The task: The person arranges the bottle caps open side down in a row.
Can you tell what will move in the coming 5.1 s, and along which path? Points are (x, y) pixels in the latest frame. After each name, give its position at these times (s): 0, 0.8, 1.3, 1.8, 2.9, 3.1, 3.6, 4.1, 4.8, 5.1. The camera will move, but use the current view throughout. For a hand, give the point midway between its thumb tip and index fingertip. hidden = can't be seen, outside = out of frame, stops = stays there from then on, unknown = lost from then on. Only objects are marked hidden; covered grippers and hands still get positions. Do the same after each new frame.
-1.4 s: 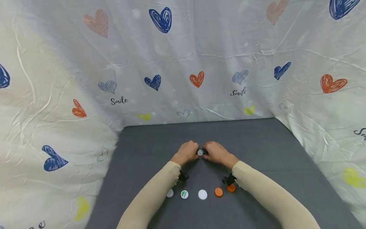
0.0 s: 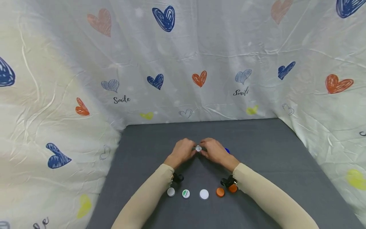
small white printed bottle cap: (198, 148) (195, 145) (193, 150) (192, 154) (191, 150) (190, 150) (191, 154) (191, 155) (185, 168) (184, 174)
left hand: (195, 149) (193, 145) (191, 150) (190, 154) (188, 152) (188, 152) (188, 155) (188, 156) (182, 169) (180, 175)
right hand: (198, 149) (195, 146) (193, 151) (192, 155) (194, 151) (194, 152) (192, 155) (191, 156) (184, 170) (183, 175)

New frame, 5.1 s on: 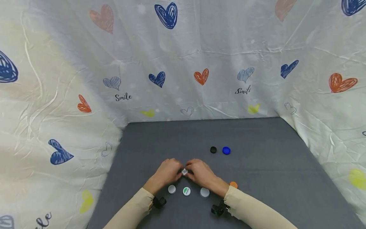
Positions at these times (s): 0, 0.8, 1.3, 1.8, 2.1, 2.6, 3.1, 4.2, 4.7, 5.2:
black bottle cap: (213, 149) (213, 149) (213, 149) (213, 149) (213, 149) (214, 150) (214, 150) (208, 148) (204, 147) (201, 150)
left hand: (181, 173) (180, 168) (192, 149) (205, 145) (209, 147) (211, 149) (210, 152) (206, 149) (202, 148) (198, 150)
right hand: (184, 173) (187, 169) (203, 149) (215, 145) (217, 148) (215, 150) (215, 152) (208, 149) (205, 148) (201, 151)

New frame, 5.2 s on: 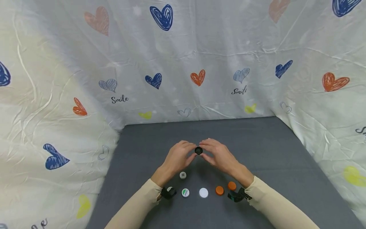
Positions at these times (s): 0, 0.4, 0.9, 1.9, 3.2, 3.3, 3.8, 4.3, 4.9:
black bottle cap: (198, 151) (197, 155) (198, 155) (198, 157) (199, 173) stops
left hand: (196, 151) (194, 155) (194, 156) (194, 158) (195, 174) (195, 175) (197, 165) (213, 150) (220, 149)
right hand: (199, 151) (197, 156) (197, 156) (199, 158) (199, 173) (199, 174) (204, 167) (221, 151) (228, 150)

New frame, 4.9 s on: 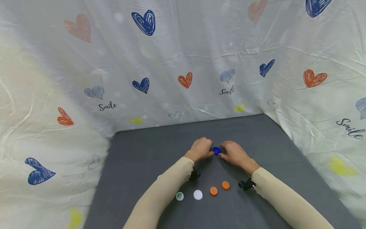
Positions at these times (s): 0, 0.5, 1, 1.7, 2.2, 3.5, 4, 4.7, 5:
blue bottle cap: (216, 151) (216, 150) (215, 151) (209, 149) (201, 149) (188, 159) (187, 159) (189, 162) (194, 161)
left hand: (211, 150) (211, 152) (210, 152) (206, 150) (198, 151) (184, 160) (184, 162) (185, 165) (183, 162)
right hand: (219, 150) (217, 153) (215, 152) (209, 150) (201, 151) (189, 161) (191, 160) (191, 164) (195, 162)

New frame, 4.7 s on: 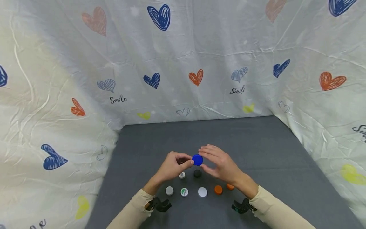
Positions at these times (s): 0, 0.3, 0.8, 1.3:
blue bottle cap: (197, 160) (202, 159) (208, 159) (215, 167)
left hand: (193, 163) (191, 159) (204, 161) (211, 168)
right hand: (199, 161) (203, 160) (208, 161) (216, 169)

